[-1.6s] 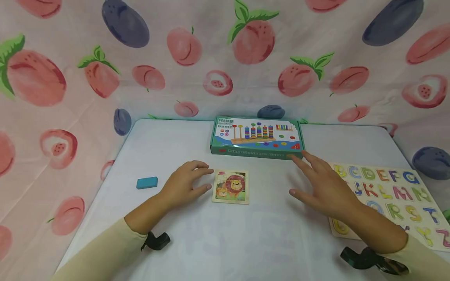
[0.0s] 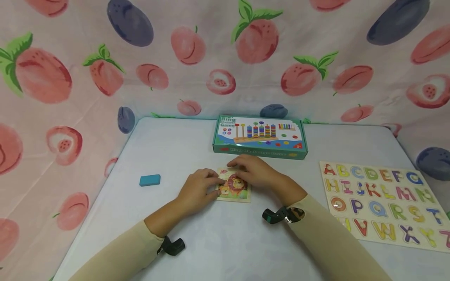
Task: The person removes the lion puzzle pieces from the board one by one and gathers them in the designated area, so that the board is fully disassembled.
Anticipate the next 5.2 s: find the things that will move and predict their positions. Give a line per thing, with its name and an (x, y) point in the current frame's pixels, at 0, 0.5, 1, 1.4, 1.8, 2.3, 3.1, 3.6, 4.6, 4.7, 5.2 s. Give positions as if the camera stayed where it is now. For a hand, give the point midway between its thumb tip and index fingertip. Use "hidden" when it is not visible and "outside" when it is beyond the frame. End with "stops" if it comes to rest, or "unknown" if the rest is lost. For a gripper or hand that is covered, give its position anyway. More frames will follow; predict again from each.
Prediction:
cream puzzle corner piece with pink label: (224, 173) (224, 173) (223, 173) (224, 173) (225, 173) (225, 173) (230, 167) (244, 170) (260, 174) stops
right hand: (232, 170) (229, 168) (228, 169) (228, 169) (229, 170) (226, 172) (229, 165) (243, 167) (259, 168) stops

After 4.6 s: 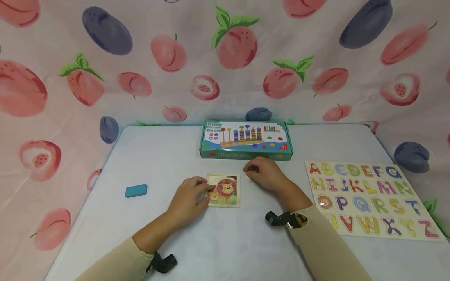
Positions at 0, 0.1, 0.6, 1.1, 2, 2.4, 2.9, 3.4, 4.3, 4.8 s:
left hand: (213, 192) (212, 192) (212, 193) (215, 194) (222, 193) stops
right hand: (247, 171) (247, 171) (246, 168) (241, 167) (222, 175) (220, 180) (222, 181) (222, 180) (221, 179) (228, 175)

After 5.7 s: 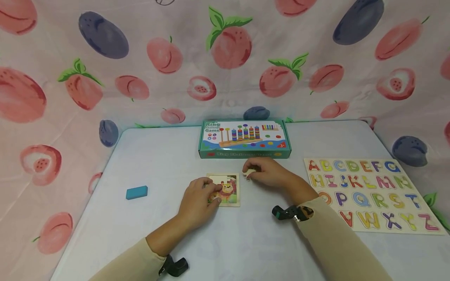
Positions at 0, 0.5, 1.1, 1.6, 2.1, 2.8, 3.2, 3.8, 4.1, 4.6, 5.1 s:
puzzle edge piece with top of lion's mane: (250, 172) (258, 172) (259, 173) (259, 174) (259, 174) hidden hidden hidden hidden hidden hidden
left hand: (222, 193) (222, 193) (222, 193) (222, 193) (222, 194) (231, 193) stops
right hand: (247, 174) (256, 173) (258, 173) (260, 173) (258, 171) (246, 172) (238, 174) (230, 182) (230, 183) (229, 179) (228, 178)

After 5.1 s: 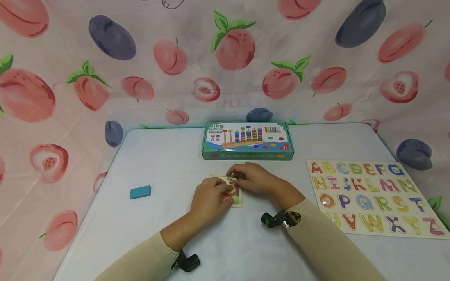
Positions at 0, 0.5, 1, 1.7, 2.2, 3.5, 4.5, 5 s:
puzzle corner piece with dark foliage and mane: (234, 179) (237, 176) (249, 178) (273, 177) (276, 177) stops
left hand: (233, 194) (234, 194) (234, 194) (234, 194) (234, 194) (232, 199) (212, 192) (212, 192)
right hand: (231, 179) (236, 175) (248, 177) (270, 176) (275, 175) (274, 174) (240, 176) (219, 185)

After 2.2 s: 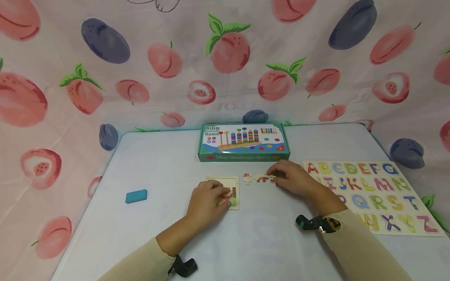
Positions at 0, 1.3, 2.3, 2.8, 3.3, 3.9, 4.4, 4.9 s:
left hand: (231, 196) (229, 201) (209, 194) stops
right hand: (272, 176) (271, 175) (236, 178) (216, 187) stops

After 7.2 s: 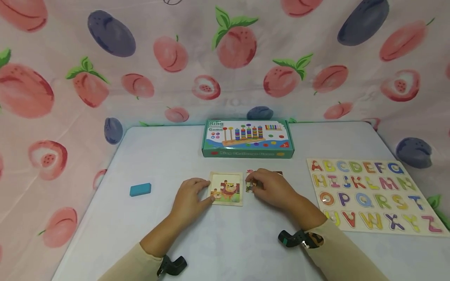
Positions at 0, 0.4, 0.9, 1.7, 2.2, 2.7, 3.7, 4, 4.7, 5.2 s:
puzzle center piece with lion's face: (229, 187) (229, 187) (229, 187) (229, 187) (226, 187) (227, 187) (226, 186) (226, 186) (228, 185) (240, 184)
right hand: (250, 185) (250, 185) (243, 182) (233, 181) (227, 183) (228, 184) (228, 184) (226, 183) (228, 181) (241, 179)

